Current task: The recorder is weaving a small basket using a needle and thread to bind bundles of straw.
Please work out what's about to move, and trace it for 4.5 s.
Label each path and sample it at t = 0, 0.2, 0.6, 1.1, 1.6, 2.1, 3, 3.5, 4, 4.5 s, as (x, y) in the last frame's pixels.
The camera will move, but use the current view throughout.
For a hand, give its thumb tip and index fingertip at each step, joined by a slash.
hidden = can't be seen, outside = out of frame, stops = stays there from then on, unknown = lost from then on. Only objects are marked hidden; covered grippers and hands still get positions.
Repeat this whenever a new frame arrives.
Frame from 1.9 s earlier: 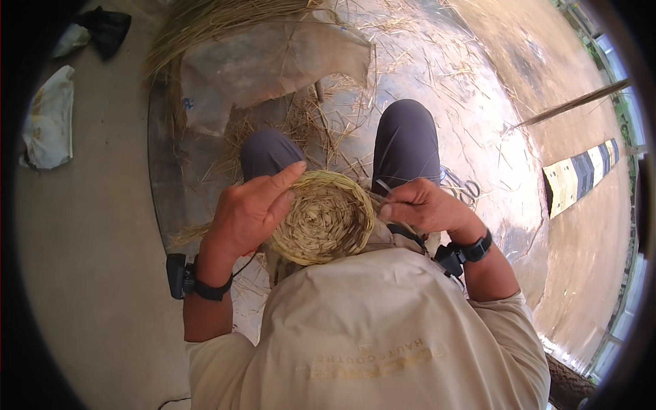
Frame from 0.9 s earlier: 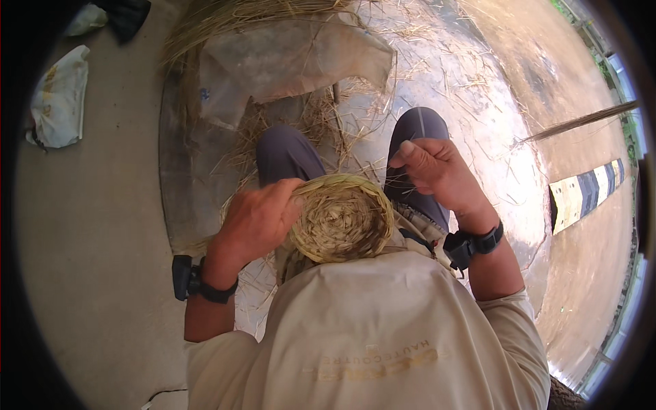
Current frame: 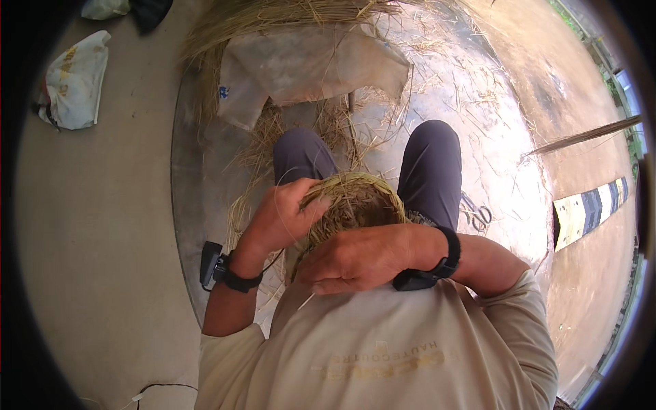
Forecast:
small woven straw basket: (352, 210) (342, 212) (202, 169) (165, 186) (326, 178) (336, 177) (349, 181) (367, 204) (264, 161) (163, 200)
long metal needle with thread: (305, 301) (387, 230) (367, 215) (344, 198) (322, 182) (332, 186) (301, 141) (346, 101) (431, 147) hidden
left hand: (319, 197)/(318, 182) (312, 188)/(306, 184) (174, 170)/(172, 175) (145, 198)/(145, 202) (283, 169)/(279, 160) (297, 167)/(291, 156) (311, 178)/(308, 160) (338, 195)/(337, 187) (227, 159)/(226, 143) (141, 191)/(138, 187)
right hand: (322, 293)/(319, 285) (401, 217)/(393, 209) (591, 180)/(589, 168) (590, 176)/(593, 168) (341, 204)/(336, 194) (346, 205)/(344, 196) (341, 194)/(342, 190) (350, 134)/(359, 136) (475, 161)/(465, 142) (608, 191)/(607, 195)

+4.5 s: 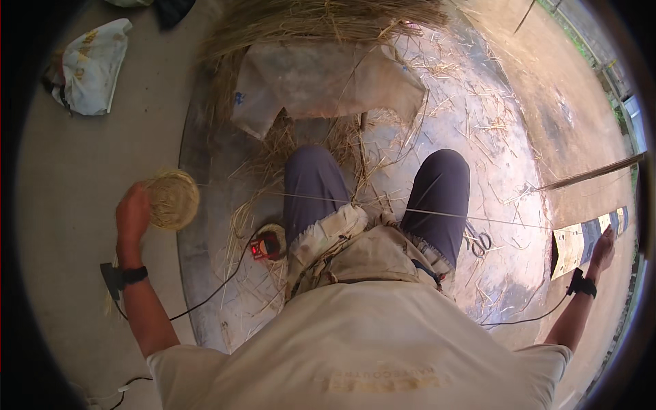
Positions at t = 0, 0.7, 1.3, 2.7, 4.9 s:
small woven straw basket: (170, 200) (205, 188) (370, 239) (372, 245) (228, 159)
left hand: (148, 188)/(146, 184) (179, 181)/(177, 177) (344, 209)/(349, 186) (339, 219)/(352, 200) (193, 162)/(191, 161)
right hand: (608, 223)/(606, 227) (618, 222)/(617, 214) (419, 215)/(412, 197) (415, 171)/(400, 194) (586, 210)/(584, 196)

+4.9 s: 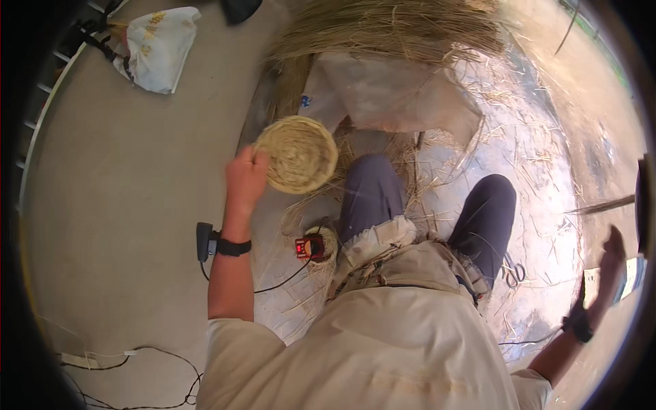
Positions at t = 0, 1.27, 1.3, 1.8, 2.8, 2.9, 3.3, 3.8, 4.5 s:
small woven straw basket: (295, 155) (424, 212) (425, 212) (404, 196) (418, 205) (420, 206) (426, 208) (432, 216) (423, 240)
long metal needle with thread: hidden (411, 211) (412, 211) (412, 208) (411, 201) (410, 203) (410, 204) (420, 198) (434, 189)
left hand: (261, 152)/(258, 151) (390, 195)/(385, 182) (390, 194)/(385, 182) (375, 178)/(370, 168) (381, 184)/(378, 172) (383, 185)/(379, 172) (392, 187)/(386, 174) (399, 202)/(396, 186) (400, 225)/(414, 206)
right hand: (615, 245)/(615, 232) (424, 234)/(426, 229) (424, 233)/(425, 229) (497, 199)/(493, 207) (420, 229)/(421, 220) (419, 230)/(421, 223) (420, 231)/(423, 220) (415, 219)/(420, 217) (429, 196)/(438, 198)

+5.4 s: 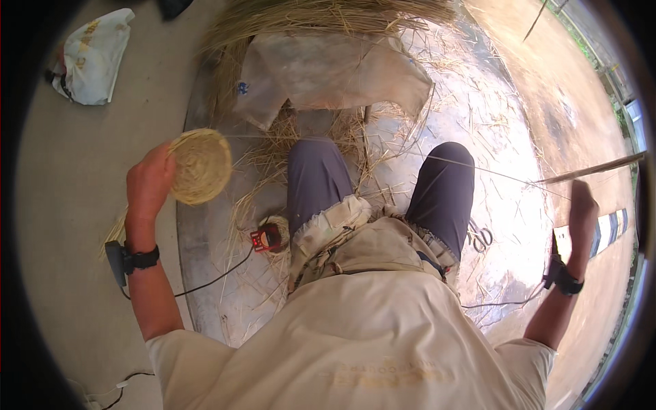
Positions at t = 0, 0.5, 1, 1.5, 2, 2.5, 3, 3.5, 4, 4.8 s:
small woven straw basket: (198, 166) (199, 190) (236, 184) (378, 225) (389, 232) (383, 229) (501, 179) (476, 187) (474, 194) (463, 182)
long metal needle with thread: hidden hidden hidden (398, 202) (445, 135) (375, 196) hidden hidden hidden hidden
handful of straw strands: hidden hidden hidden hidden hidden hidden hidden hidden (359, 27) (348, 3)
left hand: (170, 157)/(168, 142) (172, 174)/(172, 162) (206, 171)/(203, 163) (352, 198)/(355, 177) (362, 205)/(379, 182) (362, 204)/(373, 174) (296, 78)/(296, 61) (357, 27)/(358, 17) (354, 24)/(358, 17) outside
right hand: (574, 189)/(573, 184) (603, 246)/(598, 242) unknown

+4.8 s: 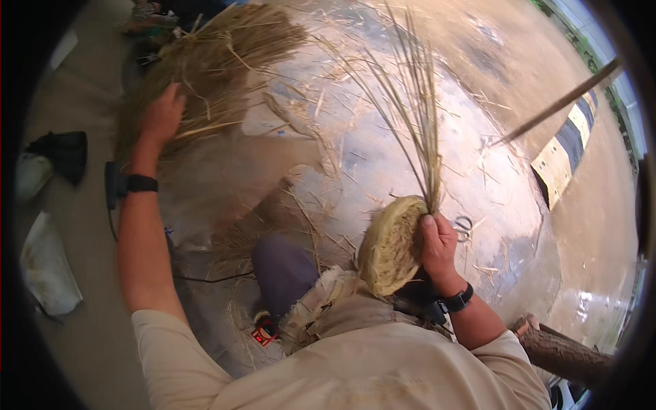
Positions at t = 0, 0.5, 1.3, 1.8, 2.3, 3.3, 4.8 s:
small woven straw basket: (395, 246) (395, 241) (353, 269) (348, 308) (348, 333) (344, 346) (346, 348)
long metal needle with thread: hidden hidden hidden hidden (317, 285) hidden (315, 302)
handful of straw strands: (190, 106) (201, 154) (278, 286) (280, 319) (286, 335) (275, 328) (269, 341)
left hand: (181, 99)/(178, 86) (211, 163)/(211, 155) (316, 274)/(316, 274) (300, 315)/(296, 304) (322, 330)/(313, 306) (302, 326)/(297, 311) (326, 330)/(310, 304)
right hand: (427, 217)/(420, 226) (428, 216)/(419, 209) (368, 255)/(379, 241) (360, 285)/(366, 271) (331, 305)/(327, 286) (321, 307)/(333, 301) (331, 318)/(335, 313)

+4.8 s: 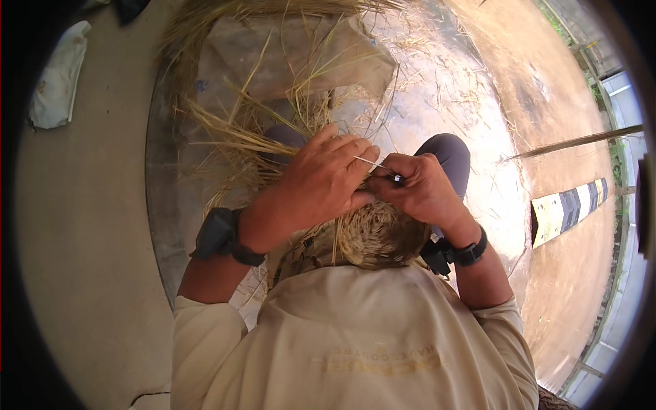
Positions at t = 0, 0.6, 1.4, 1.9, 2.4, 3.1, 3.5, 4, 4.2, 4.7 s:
small woven straw basket: (381, 225) (380, 226) (385, 213) (375, 203) (189, 102) (309, 160) (347, 176) (363, 185) (337, 173) (355, 216)
long metal needle with thread: (370, 162) (362, 186) (337, 288) hidden hidden (343, 184) (329, 177) (327, 183) (326, 185) (333, 166)
left hand: (368, 198)/(375, 152) (355, 197)/(348, 185) (356, 194)/(360, 167) (348, 172)/(338, 163) (147, 105)/(145, 104) (260, 148)/(253, 135) (305, 163)/(297, 147) (319, 178)/(311, 154) (302, 174)/(296, 148) (327, 204)/(336, 182)
right hand: (379, 186)/(384, 182) (378, 194)/(375, 180) (353, 275)/(341, 266) (428, 231)/(419, 217) (550, 192)/(547, 183) (377, 215)/(372, 204) (350, 203)/(349, 192) (343, 191)/(347, 189) (344, 213)/(346, 211) (342, 161)/(355, 164)

